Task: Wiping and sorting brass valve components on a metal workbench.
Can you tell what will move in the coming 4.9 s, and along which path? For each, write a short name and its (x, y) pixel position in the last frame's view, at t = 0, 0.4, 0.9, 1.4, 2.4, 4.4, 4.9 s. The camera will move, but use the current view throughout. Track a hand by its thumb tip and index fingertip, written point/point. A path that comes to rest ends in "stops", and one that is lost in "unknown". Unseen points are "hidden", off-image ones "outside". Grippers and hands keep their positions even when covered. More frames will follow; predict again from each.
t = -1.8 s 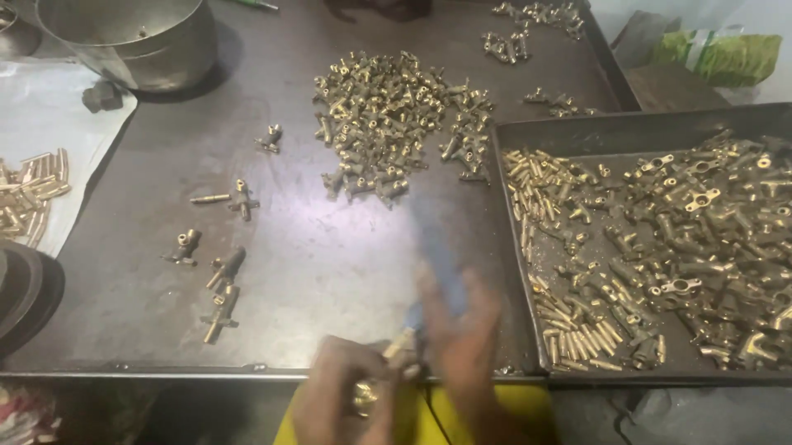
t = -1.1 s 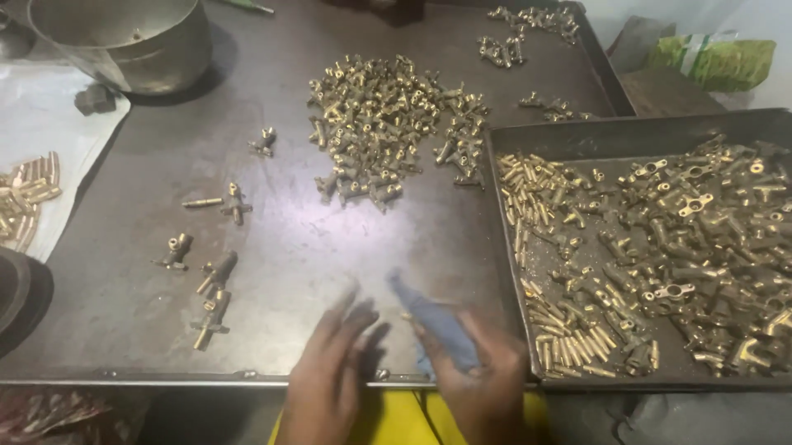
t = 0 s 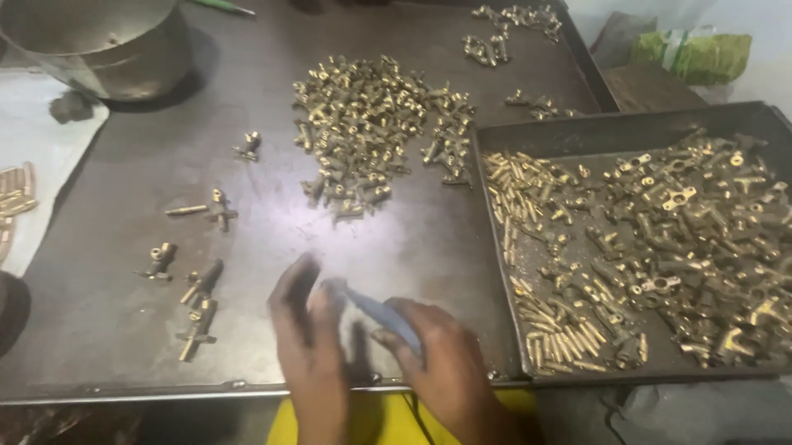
blue wiping cloth: (386, 320) (372, 313) (418, 326) (413, 334) (400, 408) (355, 308) (433, 316)
brass valve body: hidden hidden (419, 220) (359, 281) (369, 331) hidden (341, 377)
left hand: (321, 297)/(317, 267) (554, 278)/(556, 275) (420, 235)/(409, 195) (364, 293)/(353, 250) (350, 284)/(350, 253) (515, 255)/(533, 223) (380, 348)/(379, 335)
right hand: (386, 334)/(390, 303) (408, 345)/(398, 319) (409, 333)/(410, 304) (403, 335)/(400, 304) (402, 381)/(383, 360) outside/(393, 411) (438, 282)/(429, 276)

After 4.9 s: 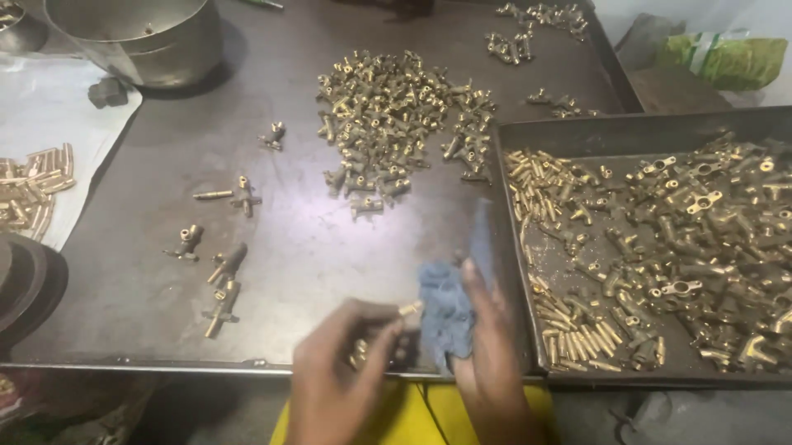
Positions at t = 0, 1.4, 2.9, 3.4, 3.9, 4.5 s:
blue wiping cloth: (450, 303) (443, 303) (432, 310) (392, 301) (414, 309) (444, 320)
brass valve body: (360, 354) hidden (358, 201) (370, 203) stops
brass valve body: hidden hidden hidden hidden (541, 224) (384, 241)
small brass pin: (410, 309) (415, 292) hidden hidden hidden hidden
left hand: (399, 328)/(398, 316) (348, 305)/(361, 273) (345, 183)/(344, 183) (586, 288)/(595, 291) (527, 236)/(526, 221) (386, 281)/(383, 270)
right hand: (457, 269)/(448, 264) (430, 321)/(429, 292) (424, 324)/(436, 299) (434, 334)/(444, 319) (449, 327)/(456, 294) (443, 316)/(437, 288)

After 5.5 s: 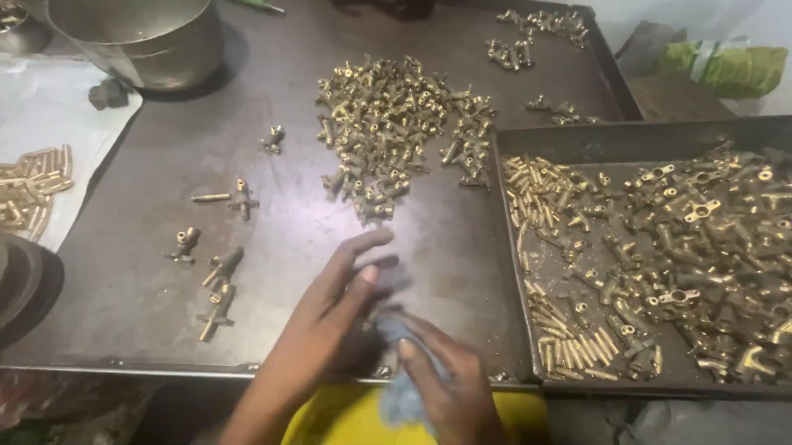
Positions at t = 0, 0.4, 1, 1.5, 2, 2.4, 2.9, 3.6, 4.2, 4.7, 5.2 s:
blue wiping cloth: (403, 371) (417, 318) hidden hidden (418, 277) (390, 333) (414, 341) (388, 241) (392, 311) (383, 293) (435, 321)
brass valve body: (375, 314) (384, 308) (397, 299) (409, 291) (370, 396) (325, 360) (343, 342) (379, 221) stops
brass valve body: hidden hidden hidden hidden hidden hidden hidden hidden hidden (551, 205) (369, 256)
small brass pin: hidden hidden hidden (482, 264) (398, 345) hidden hidden hidden hidden hidden hidden
left hand: (372, 275)/(391, 242) (321, 349)/(344, 296) (572, 296)/(567, 294) (469, 281)/(475, 262) (390, 360)/(383, 357) (355, 333)/(358, 330) (332, 315)/(340, 275) (306, 293)/(319, 267) (583, 293)/(609, 289) (572, 225)/(565, 184) (364, 259)/(360, 222)
right hand: (392, 351)/(369, 321) (406, 342)/(402, 301) unknown

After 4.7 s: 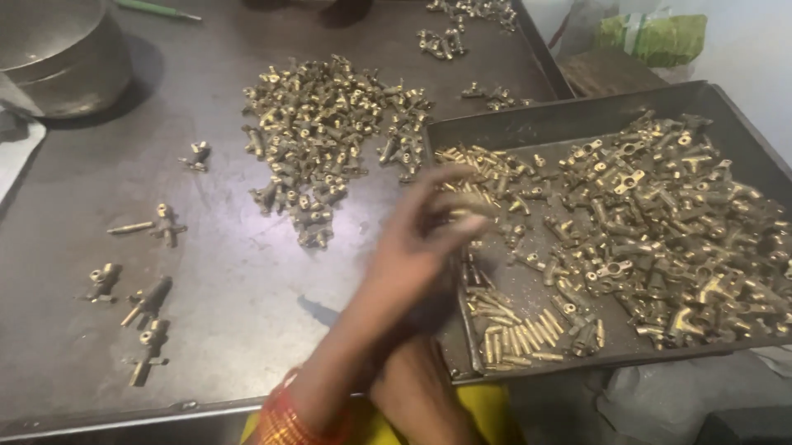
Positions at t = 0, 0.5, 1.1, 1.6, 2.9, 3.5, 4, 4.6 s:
blue wiping cloth: (319, 311) (369, 335) (332, 422) (341, 411) (331, 326) (394, 319) (393, 272) (370, 327)
brass valve body: (463, 208) (294, 277) (303, 354) (302, 334) hidden (281, 364) (251, 428) hidden
small brass pin: hidden hidden hidden hidden hidden (335, 313) (286, 349) (348, 325)
left hand: (482, 226)/(476, 184) (279, 284)/(278, 244) (275, 287)/(328, 274) (288, 290)/(307, 259) (515, 302)/(519, 299) (325, 339)/(327, 322) (286, 367)/(272, 358) (291, 370)/(304, 339)
right hand: (363, 358)/(363, 324) (365, 333)/(359, 303) (325, 398)/(301, 366) (332, 373)/(296, 371) (360, 351)/(370, 305) (385, 297)/(384, 269) (373, 266)/(376, 277) (356, 343)/(354, 302)

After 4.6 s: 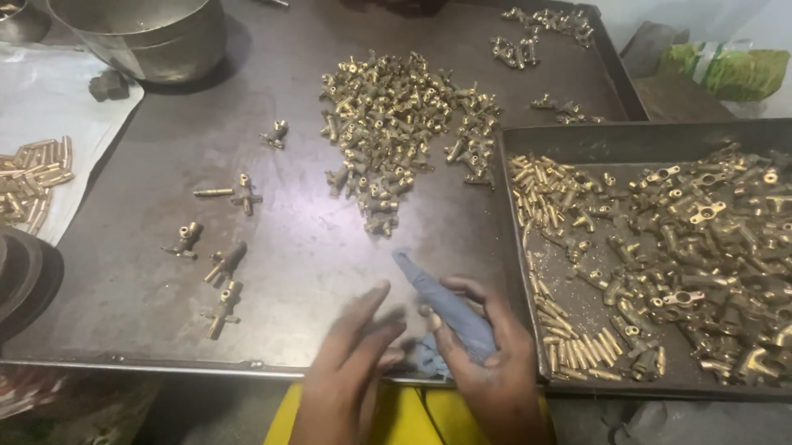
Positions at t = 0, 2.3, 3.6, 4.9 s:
blue wiping cloth: (448, 315) hidden (437, 394) (395, 294)
brass valve body: hidden (591, 239) (408, 317) hidden
left hand: (372, 344)/(389, 317) (599, 244)/(614, 220) (409, 262)/(414, 240) (578, 306)/(565, 305)

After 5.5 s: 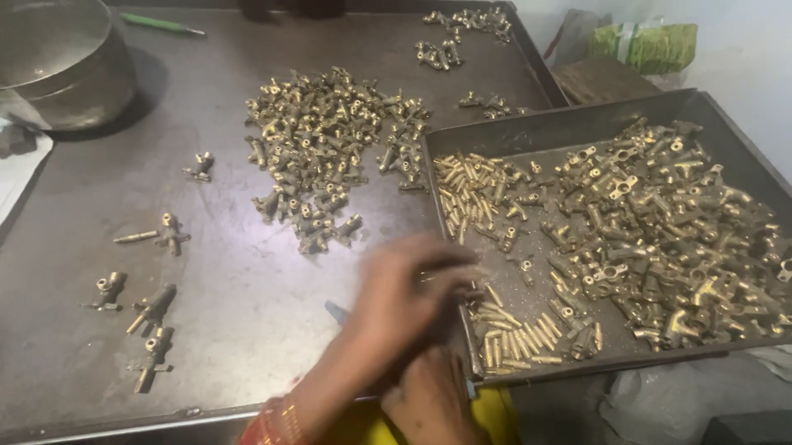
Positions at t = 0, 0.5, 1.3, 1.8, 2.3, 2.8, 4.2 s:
blue wiping cloth: (338, 313) (367, 296) (359, 338) (309, 379) (349, 302) (320, 326) (364, 354)
brass valve body: hidden (350, 412) (328, 393) (317, 383) (340, 240) stops
brass valve body: hidden hidden hidden hidden hidden (509, 223) (288, 313)
left hand: (465, 270)/(474, 260) (359, 379)/(353, 368) (285, 366)/(299, 346) (272, 322)/(306, 298) (257, 333)/(279, 305) (504, 246)/(511, 230) (283, 326)/(277, 288)
right hand: (387, 366)/(395, 333) (368, 301)/(368, 296) (345, 357)/(338, 325) (320, 398)/(307, 361) (344, 317)/(346, 278) (359, 343)/(362, 303) (360, 358)/(356, 322)

